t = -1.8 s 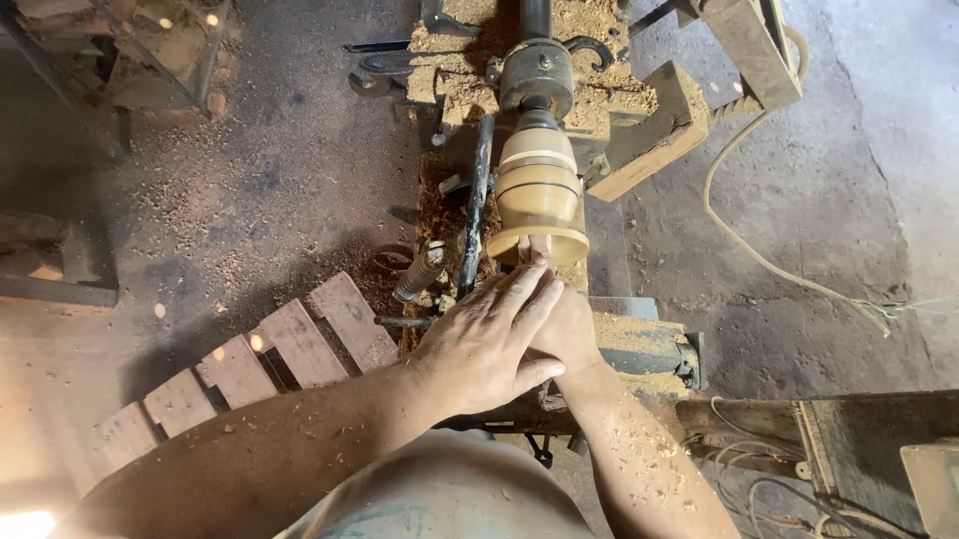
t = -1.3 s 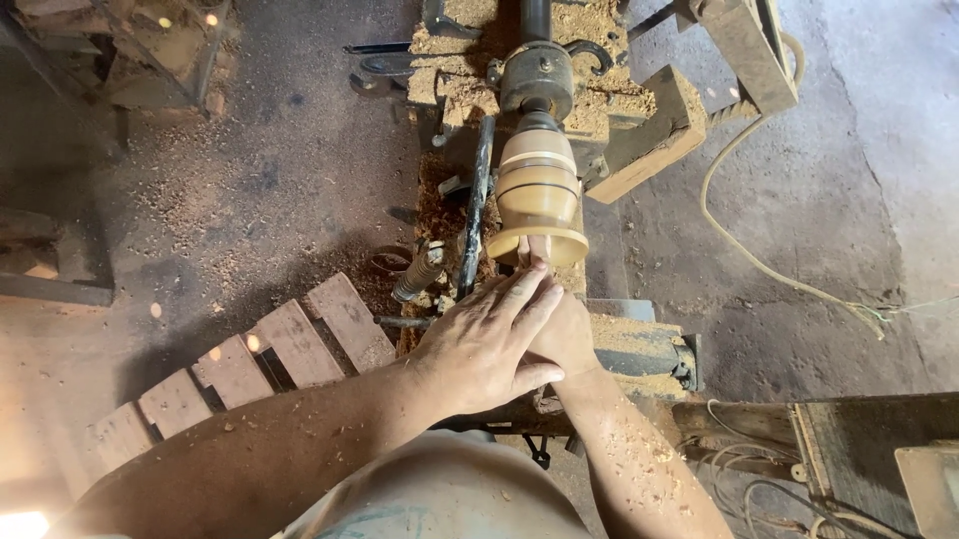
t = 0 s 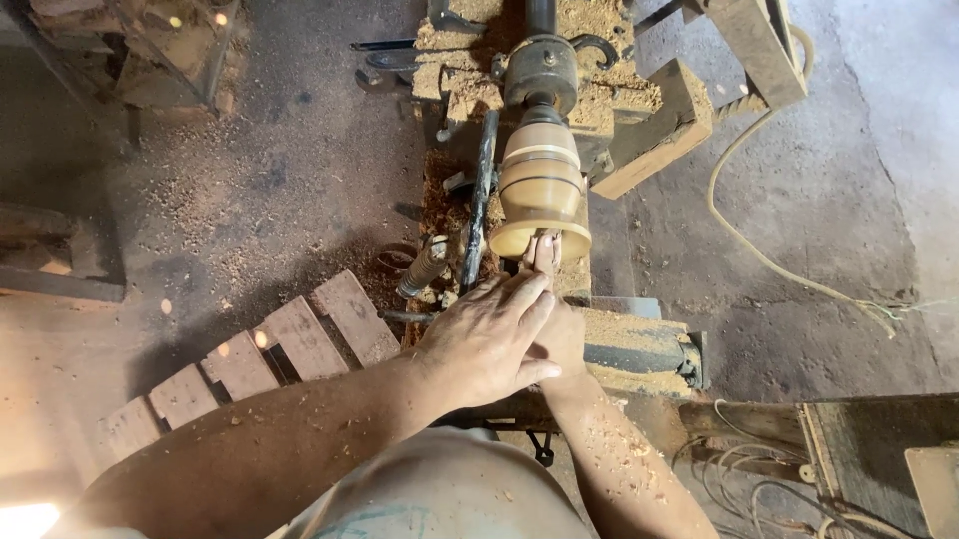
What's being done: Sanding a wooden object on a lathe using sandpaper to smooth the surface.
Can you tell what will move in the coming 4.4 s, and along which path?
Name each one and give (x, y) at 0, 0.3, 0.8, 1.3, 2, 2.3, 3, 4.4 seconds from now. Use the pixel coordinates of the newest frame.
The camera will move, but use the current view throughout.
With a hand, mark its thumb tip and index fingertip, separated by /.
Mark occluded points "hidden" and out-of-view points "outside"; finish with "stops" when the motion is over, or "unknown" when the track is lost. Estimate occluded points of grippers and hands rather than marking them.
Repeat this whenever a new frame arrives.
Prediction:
left hand: (562, 369)/(549, 297) (559, 372)/(548, 298) (562, 372)/(549, 296) (560, 374)/(549, 300) (558, 364)/(550, 287) (557, 366)/(547, 294) (559, 350)/(561, 289) (539, 337)/(565, 278)
right hand: (547, 299)/(555, 275) (548, 298)/(555, 274) (548, 298)/(555, 275) (549, 294)/(557, 270) (551, 291)/(558, 267) (546, 322)/(559, 282) (554, 350)/(550, 316) (535, 300)/(541, 301)

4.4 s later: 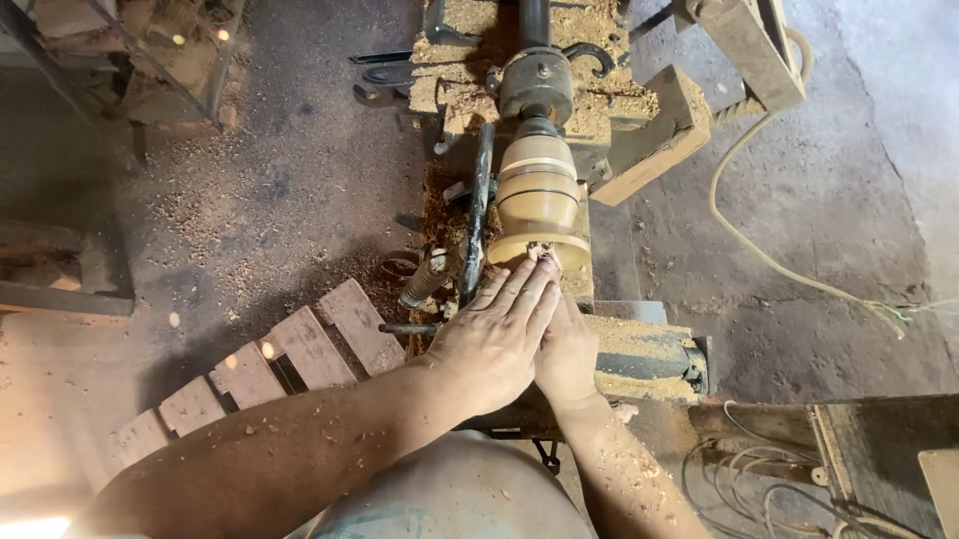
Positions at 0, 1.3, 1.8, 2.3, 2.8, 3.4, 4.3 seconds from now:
left hand: (532, 347)/(556, 287) (546, 335)/(572, 285) stops
right hand: (529, 309)/(535, 310) (544, 323)/(551, 300) stops

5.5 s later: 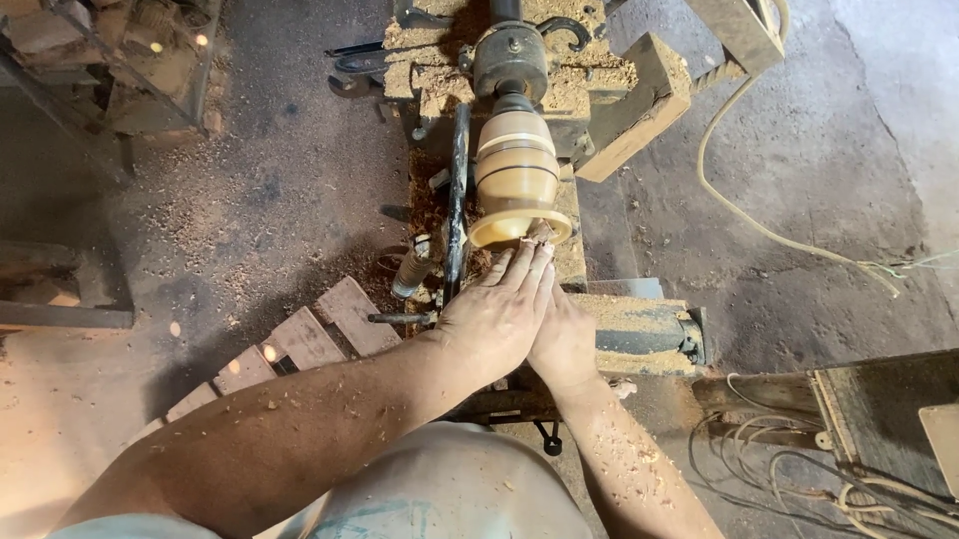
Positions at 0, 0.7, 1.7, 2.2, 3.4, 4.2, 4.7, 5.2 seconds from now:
folded brown sandpaper strip: (541, 237) (542, 240) (526, 225) (532, 233) (535, 233) (530, 230) (531, 263) (533, 239)
left hand: (527, 314)/(548, 266) (529, 315)/(548, 269) (525, 309)/(538, 250) (528, 313)/(542, 261) (531, 309)/(543, 260) (534, 310)/(547, 257) (528, 324)/(536, 293) (518, 319)/(530, 268)
right hand: (530, 308)/(533, 285) (528, 309)/(531, 291) (534, 295)/(533, 282) (529, 305)/(532, 290) (524, 306)/(529, 290) (530, 304)/(530, 290) (545, 316)/(544, 302) (545, 252)/(540, 269)

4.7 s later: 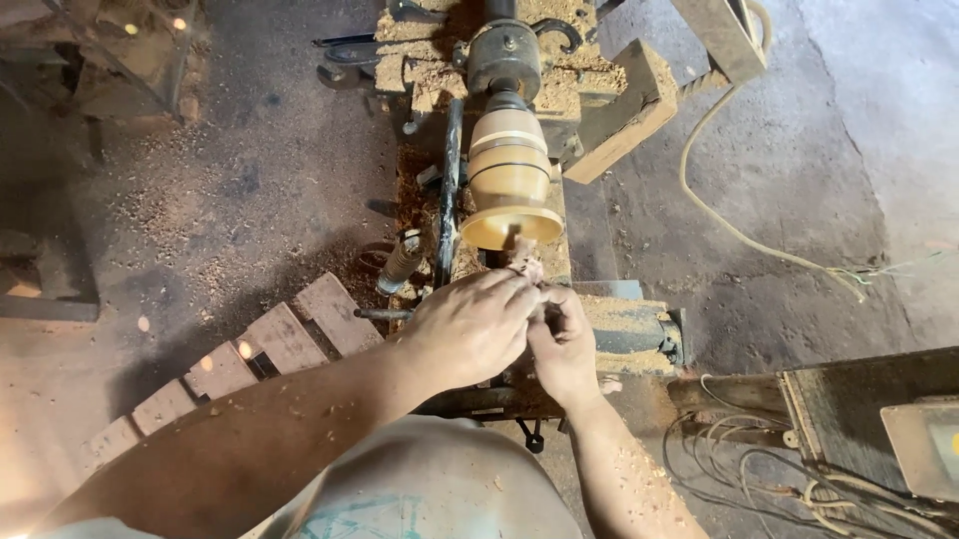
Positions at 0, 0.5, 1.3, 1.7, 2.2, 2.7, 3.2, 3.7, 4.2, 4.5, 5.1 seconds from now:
folded brown sandpaper strip: (524, 260) (527, 237) (534, 237) (529, 235) (519, 230) (515, 228) (519, 232) (519, 236) (513, 239) (518, 232) (517, 229)
left hand: (521, 321)/(529, 290) (511, 316)/(524, 265) (514, 310)/(530, 264) (514, 310)/(530, 263) (512, 304)/(518, 262) (509, 299)/(514, 262) (508, 309)/(525, 266) (510, 313)/(523, 275) (511, 309)/(514, 281) (517, 300)/(522, 270) (516, 296)/(522, 262)
right hand: (536, 314)/(536, 300) (537, 250)/(532, 267) (533, 242)/(529, 274) (532, 242)/(535, 266) (526, 237)/(543, 247) (519, 231)/(536, 235) (526, 242)/(538, 249) (526, 246)/(537, 254) (521, 250)/(535, 252) (528, 244)/(541, 249) (521, 234)/(537, 237)

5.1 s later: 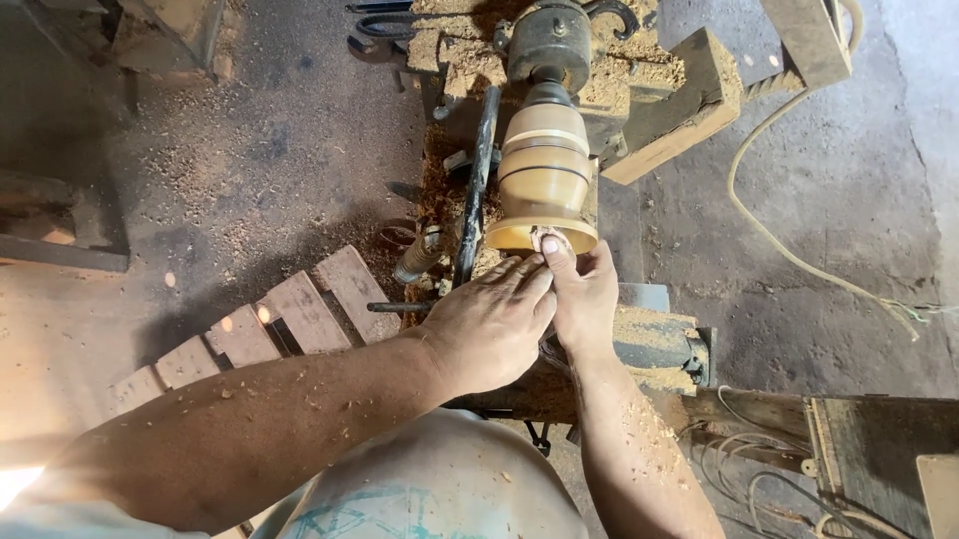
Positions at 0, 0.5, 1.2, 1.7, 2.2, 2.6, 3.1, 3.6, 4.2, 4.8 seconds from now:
folded brown sandpaper strip: (545, 240) (548, 245) (533, 286) (468, 359) (395, 335) (402, 280) (393, 248) (422, 258) (418, 256) (523, 308)
left hand: (538, 315)/(548, 278) (538, 319)/(544, 288) (542, 353)/(531, 350) (317, 342)/(352, 328) (310, 279)/(343, 286) (308, 266)/(327, 276) (309, 216)/(323, 230) (334, 245)/(344, 258) (323, 246)/(333, 259) (306, 227)/(321, 241)
right hand: (550, 243)/(566, 246) (553, 253)/(565, 261) (549, 309)/(559, 306) (473, 383)/(477, 389) (392, 334)/(446, 300) (438, 261)/(486, 236) (438, 219)/(486, 214) (429, 234)/(498, 231) (423, 236)/(487, 226) (505, 312)/(563, 262)

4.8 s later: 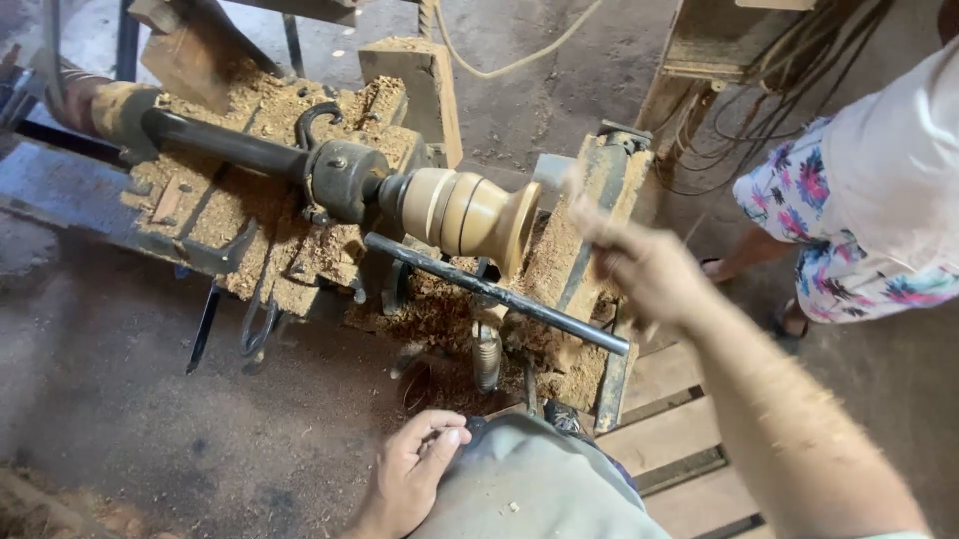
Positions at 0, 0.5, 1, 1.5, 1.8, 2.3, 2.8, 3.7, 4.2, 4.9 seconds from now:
folded brown sandpaper strip: (599, 240) (545, 232) (521, 246) (521, 253) (518, 255) (521, 262) (540, 264) (472, 376) (480, 272) (471, 267)
left hand: (452, 434)/(465, 427) (441, 427)/(450, 421) (452, 416)/(462, 408) (463, 415)/(470, 409) (462, 420)/(471, 413) (463, 424)/(472, 416) (469, 410)/(471, 400) (429, 379)/(437, 393) (458, 281)/(449, 277) (465, 269)/(454, 274)
right hand: (597, 256)/(569, 195) (529, 278)/(546, 220) (526, 292)/(519, 251) (525, 307)/(521, 265) (528, 307)/(518, 261) (532, 273)/(505, 239) (565, 289)/(529, 249) (440, 372)/(452, 359) (493, 276)/(514, 267) (487, 264)/(508, 270)

